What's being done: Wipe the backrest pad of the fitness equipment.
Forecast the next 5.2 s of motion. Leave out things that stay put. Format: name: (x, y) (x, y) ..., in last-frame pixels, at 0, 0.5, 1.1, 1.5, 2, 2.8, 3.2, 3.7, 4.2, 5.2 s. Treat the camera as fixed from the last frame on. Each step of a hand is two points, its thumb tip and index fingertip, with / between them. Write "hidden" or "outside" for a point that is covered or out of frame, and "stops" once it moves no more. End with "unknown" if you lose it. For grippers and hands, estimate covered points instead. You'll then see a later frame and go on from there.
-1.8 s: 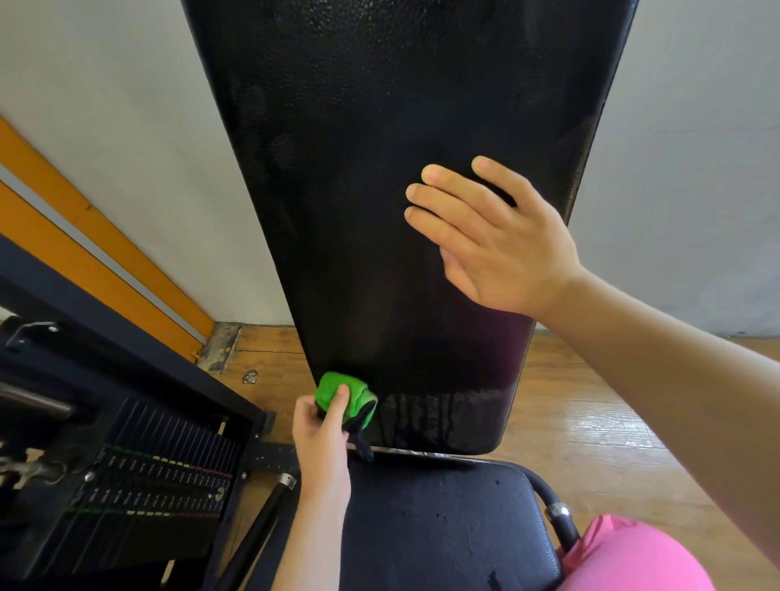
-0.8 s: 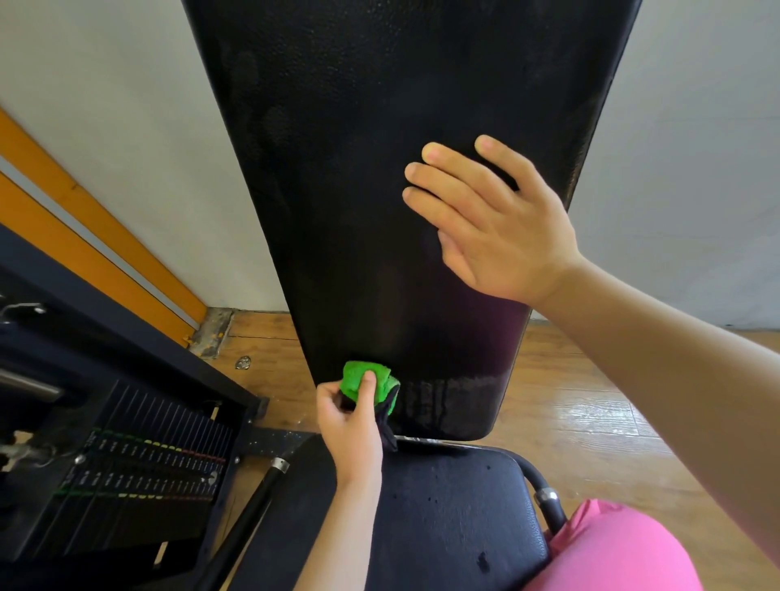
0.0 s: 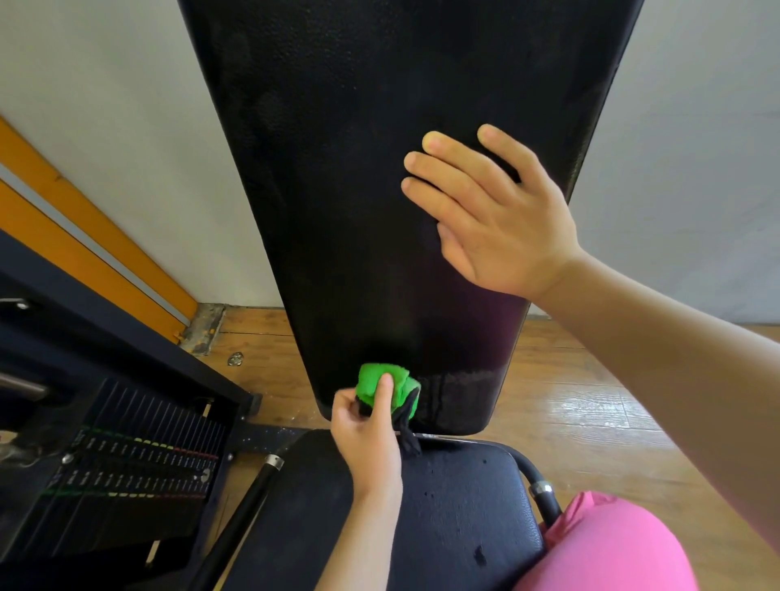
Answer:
green and black cloth: (389, 389) (397, 427) (427, 419) (463, 378) (468, 408) (514, 370) (509, 394) (493, 408) (519, 348) (542, 294)
left hand: (381, 382)/(377, 395) (396, 415)/(390, 434) (429, 407)/(418, 425) (466, 372)/(454, 389) (469, 396)/(458, 414) (520, 367)/(504, 380) (517, 387)/(505, 401) (499, 398)/(488, 415) (526, 341)/(523, 354) (478, 307)/(478, 276)
right hand: (439, 203)/(406, 160) (440, 202)/(408, 157) (440, 201)/(408, 157) (440, 202)/(408, 158) (443, 202)/(408, 158) (443, 202)/(408, 160) (444, 204)/(409, 162) (452, 210)/(413, 168) (625, 349)/(587, 311) (521, 307)/(549, 303)

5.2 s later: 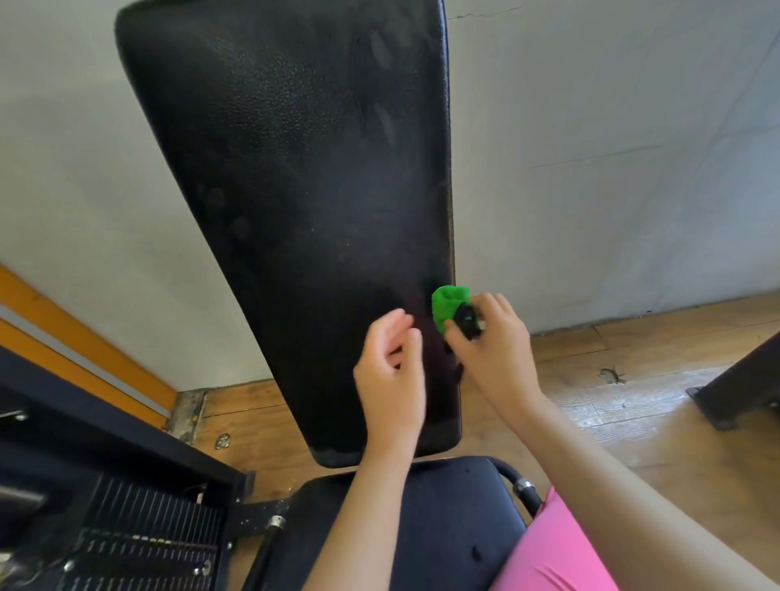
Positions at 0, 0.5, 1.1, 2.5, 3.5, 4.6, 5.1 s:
green and black cloth: (456, 312) (446, 289) (322, 259) (460, 368) (462, 414) (437, 442) (419, 449)
left hand: (411, 329)/(407, 307) (237, 294)/(240, 281) (241, 298)/(263, 314) (233, 302)/(261, 304) (275, 381)/(302, 387) (277, 382)/(300, 389) (279, 381)/(298, 395)
right hand: (445, 324)/(461, 317) (436, 287)/(451, 294) (313, 267)/(335, 264) (455, 370)/(461, 366) (461, 414)/(467, 422) (432, 436)/(441, 447) (416, 446)/(421, 448)

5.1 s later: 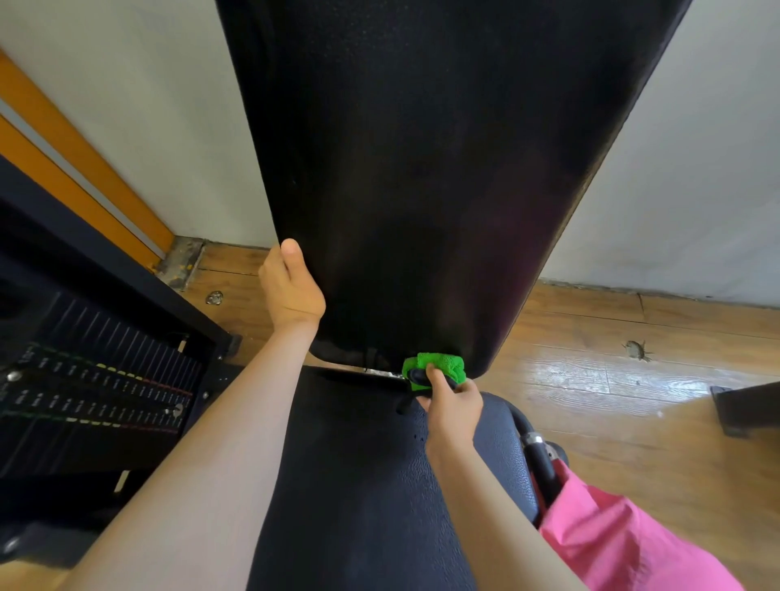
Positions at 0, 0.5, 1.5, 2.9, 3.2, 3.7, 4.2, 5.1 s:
green and black cloth: (434, 370) (429, 345) (355, 355) (310, 341) (310, 282) (344, 335) (299, 346) (338, 374)
left hand: (282, 237)/(304, 265) (283, 329)/(264, 308) (271, 415)/(245, 432) (274, 411)/(243, 418) (274, 411)/(247, 426) stops
right hand: (431, 366)/(437, 370) (424, 341)/(430, 347) (350, 351)/(355, 353) (302, 345)/(308, 353) (305, 280)/(308, 282) (339, 329)/(345, 339) (292, 344)/(313, 354) (334, 370)/(349, 374)

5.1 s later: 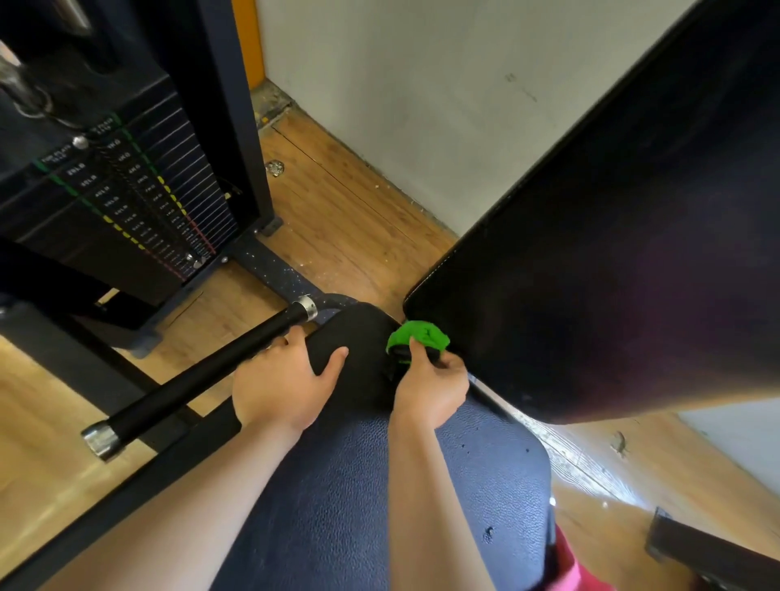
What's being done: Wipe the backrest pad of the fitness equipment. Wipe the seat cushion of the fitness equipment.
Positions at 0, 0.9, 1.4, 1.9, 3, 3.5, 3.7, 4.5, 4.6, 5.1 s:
green and black cloth: (417, 341) (503, 407) (612, 436) (572, 442) (636, 434) (748, 518) (767, 562) outside hidden hidden
left hand: (345, 344)/(300, 341) (343, 343)/(294, 336) (343, 345)/(293, 333) (345, 349)/(295, 332) (339, 352)/(298, 339) (442, 419)/(421, 371) (559, 481)/(521, 400) outside unknown
right hand: (417, 336)/(426, 348) (500, 409)/(509, 409) (603, 429)/(613, 445) (567, 436)/(572, 455) (635, 426)/(642, 443) (728, 503)/(762, 512) (752, 545)/outside outside unknown

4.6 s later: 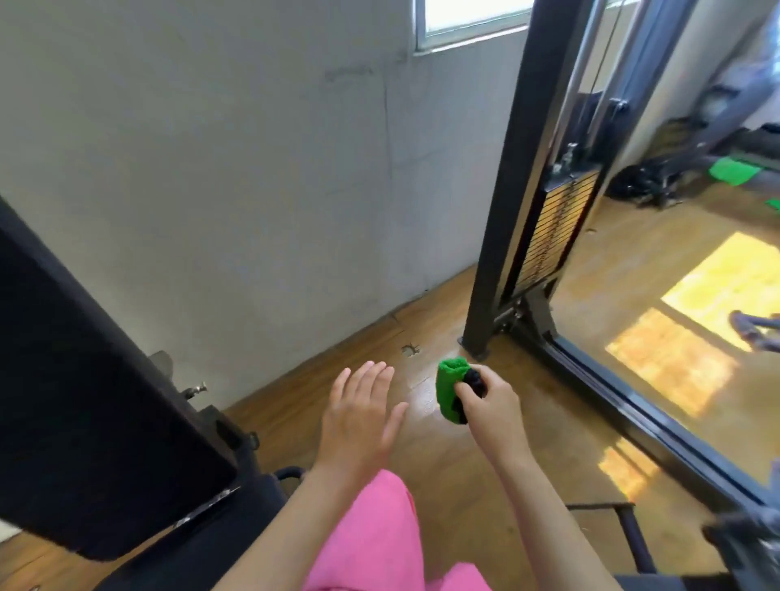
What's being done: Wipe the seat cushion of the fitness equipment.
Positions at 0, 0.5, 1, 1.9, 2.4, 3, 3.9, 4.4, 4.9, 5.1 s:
green and black cloth: (458, 390) (568, 380) (713, 444) outside hidden hidden hidden hidden hidden hidden
left hand: (400, 402)/(388, 379) (502, 381)/(491, 367) (612, 407)/(642, 374) outside unknown
right hand: (460, 386)/(450, 380) (569, 372)/(570, 362) (734, 433)/(735, 435) unknown

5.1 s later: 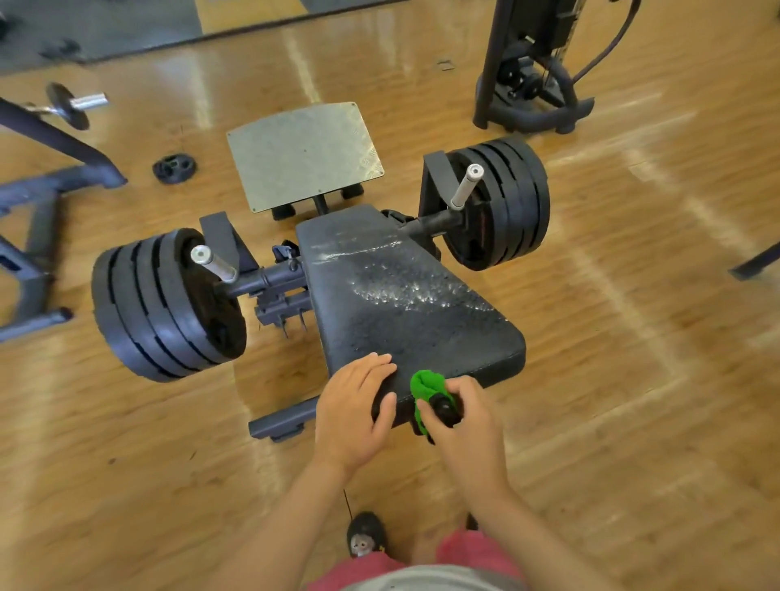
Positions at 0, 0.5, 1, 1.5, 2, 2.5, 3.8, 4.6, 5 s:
green and black cloth: (434, 401) (506, 380) (532, 381) (506, 384) (530, 368) (535, 362) (443, 421) (419, 424) (413, 432)
left hand: (391, 388)/(393, 367) (389, 389)/(389, 367) (389, 388)/(388, 365) (390, 389)/(389, 365) (391, 390)/(387, 366) (392, 390)/(388, 365) (376, 401)/(385, 374) (351, 398)/(371, 380) (351, 399)/(373, 376)
right hand: (418, 406)/(436, 400) (489, 381)/(507, 381) (519, 377)/(536, 380) (494, 384)/(504, 377) (525, 368)/(529, 348) (532, 366)/(533, 346) (433, 415)/(440, 398) (411, 416)/(422, 403) (408, 427)/(417, 411)

